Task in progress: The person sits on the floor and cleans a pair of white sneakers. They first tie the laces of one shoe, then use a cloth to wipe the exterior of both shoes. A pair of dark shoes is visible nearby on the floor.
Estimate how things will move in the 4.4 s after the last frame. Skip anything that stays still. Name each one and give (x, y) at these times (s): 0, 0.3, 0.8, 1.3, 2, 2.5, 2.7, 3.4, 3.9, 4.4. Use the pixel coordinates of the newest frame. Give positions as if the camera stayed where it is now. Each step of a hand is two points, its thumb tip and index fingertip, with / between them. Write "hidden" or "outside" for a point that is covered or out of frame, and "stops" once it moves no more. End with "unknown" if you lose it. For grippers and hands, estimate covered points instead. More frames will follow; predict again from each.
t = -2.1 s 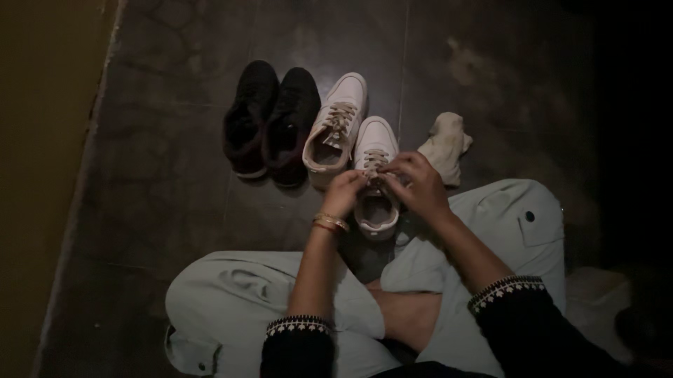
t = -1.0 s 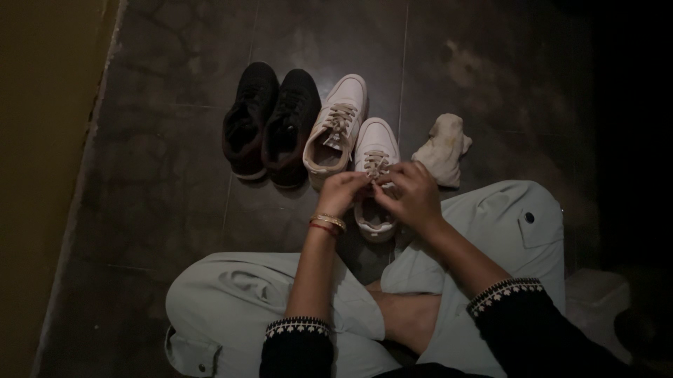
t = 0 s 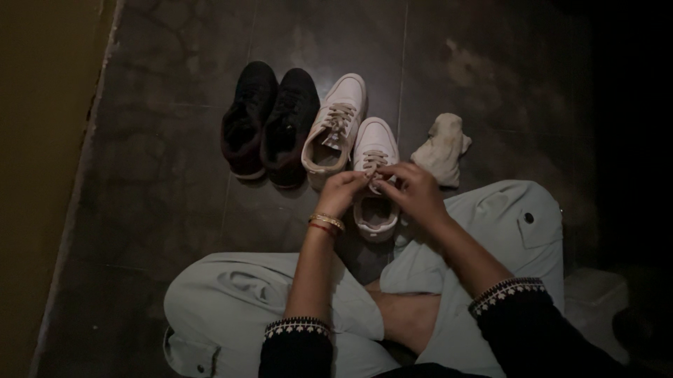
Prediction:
left hand: (363, 177)/(369, 176) (361, 180)/(367, 179) (362, 178)/(366, 171) (344, 179)/(348, 169) (356, 185)/(351, 179) (354, 181)/(350, 181) (354, 182)/(350, 183) (362, 179)/(354, 176) (364, 184)/(363, 176) (356, 181)/(358, 176)
right hand: (378, 184)/(380, 170) (382, 184)/(379, 174) (379, 184)/(382, 175) (387, 183)/(388, 177) (386, 187)/(380, 176) (381, 184)/(382, 176) (382, 183)/(384, 177) (377, 193)/(381, 173) (381, 187)/(384, 178) (378, 183)/(389, 180)

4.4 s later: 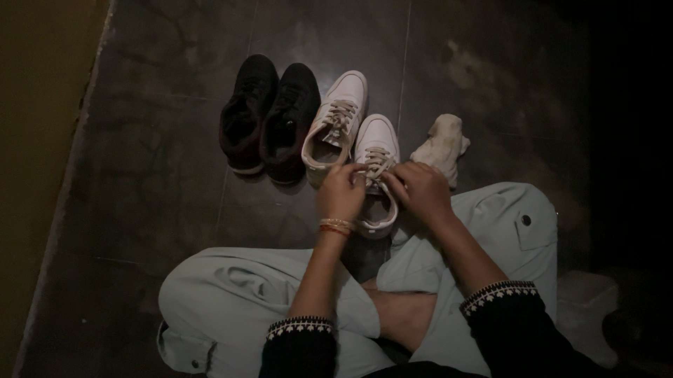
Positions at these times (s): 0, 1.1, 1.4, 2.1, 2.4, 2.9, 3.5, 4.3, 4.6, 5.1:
white sneaker with beige laces: (376, 175) (376, 180) (377, 177) (403, 149) stops
white sneaker with beige laces: (335, 126) (336, 128) (336, 132) (356, 156) (358, 157) (355, 159) (353, 161) (353, 164) stops
left hand: (361, 175)/(363, 169) (356, 169)/(337, 161) (342, 175)/(336, 166) (374, 178)/(361, 161) (369, 167)/(361, 166) (403, 206)/(406, 198) (361, 172)/(351, 161) (369, 173)/(372, 171) (364, 168)/(370, 170) (319, 156)/(329, 167)
right hand: (383, 177)/(395, 175) (388, 184)/(402, 166) (389, 188)/(380, 168) (412, 162)/(413, 151) (402, 170)/(403, 158) (397, 182)/(395, 164) (402, 167)/(397, 164) (390, 177)/(391, 154) (389, 176)/(394, 164) (408, 161)/(406, 167)

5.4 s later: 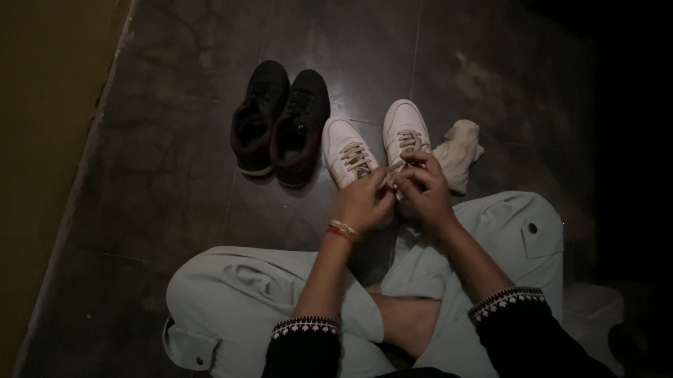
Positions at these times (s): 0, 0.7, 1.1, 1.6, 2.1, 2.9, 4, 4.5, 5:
left hand: (389, 188)/(387, 170) (394, 180)/(401, 184) (389, 179)/(400, 182) (365, 163)/(375, 170) (369, 171)/(364, 162) (367, 175)/(363, 170) (371, 178)/(369, 174) (371, 181)/(364, 174) (372, 183)/(364, 176)
right hand: (399, 179)/(399, 177) (393, 193)/(388, 188) (389, 212)/(380, 183) (387, 214)/(387, 201) (389, 207)/(384, 198) (413, 159)/(409, 157) (388, 173)/(395, 135) (397, 168)/(406, 126) (399, 163)/(399, 153)

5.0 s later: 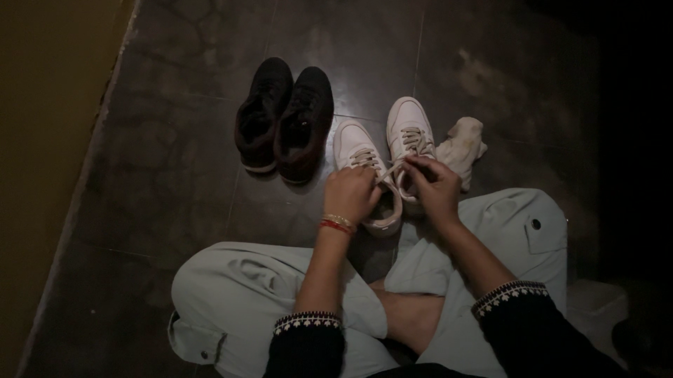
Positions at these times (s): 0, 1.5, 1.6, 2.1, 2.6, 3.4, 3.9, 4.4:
left hand: (378, 186)/(370, 179) (377, 175)/(377, 179) (378, 175)/(376, 179) (376, 175)/(374, 184) (372, 170)/(370, 174) (368, 166)/(359, 167) (360, 166)/(357, 165) (372, 172)/(356, 176)
right hand: (407, 167)/(407, 158) (387, 190)/(388, 178) (388, 191)/(388, 180) (387, 190)/(400, 181) (415, 160)/(410, 160) (384, 189)/(384, 176) (389, 188)/(383, 171) (396, 184)/(395, 176)

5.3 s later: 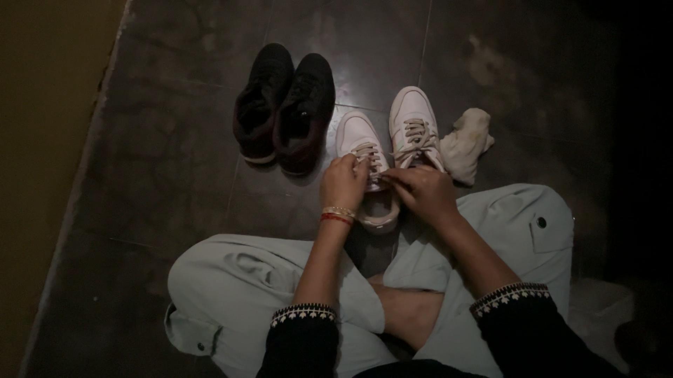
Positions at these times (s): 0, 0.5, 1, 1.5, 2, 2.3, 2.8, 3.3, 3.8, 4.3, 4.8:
left hand: (367, 159)/(356, 166) (354, 156)/(346, 163) (362, 173)/(354, 170) (362, 169)/(355, 170) (363, 169)/(352, 172) (364, 171)/(352, 173) (360, 165)/(351, 170) (372, 173)/(357, 170) (375, 171)/(360, 175) (372, 177)/(362, 171) (362, 179)/(364, 164)
right hand: (392, 182)/(387, 170) (393, 185)/(394, 177) (390, 187)/(391, 177) (385, 191)/(383, 178) (389, 192)/(384, 179) (393, 198)/(386, 187) (395, 196)/(387, 186) (391, 195)/(392, 186) (393, 192)/(397, 185) (398, 186)/(403, 178) (396, 185)/(400, 177)

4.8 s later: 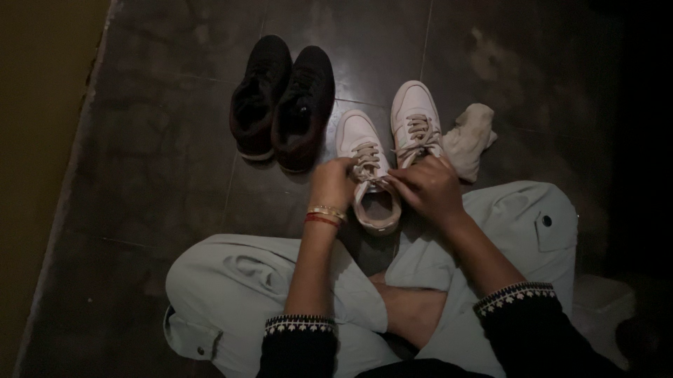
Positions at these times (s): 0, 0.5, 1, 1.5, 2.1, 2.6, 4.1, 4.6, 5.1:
white sneaker with beige laces: (368, 170) (369, 170) (370, 169) (371, 172) (369, 173) (373, 179) stops
left hand: (355, 176)/(356, 161) (355, 186)/(350, 179) (357, 171)/(349, 172) (367, 169)/(370, 173) (373, 176)/(378, 173) (380, 190)/(386, 183) (377, 182)/(381, 177) (379, 181)/(378, 176) (377, 180)/(376, 173)
right hand: (389, 181)/(392, 173) (395, 183)/(390, 167) (396, 181)/(394, 169) (391, 202)/(378, 192) (396, 193)/(385, 179) (388, 189)/(388, 178) (395, 187)/(381, 167) (391, 184)/(378, 163) (390, 179)/(389, 170)

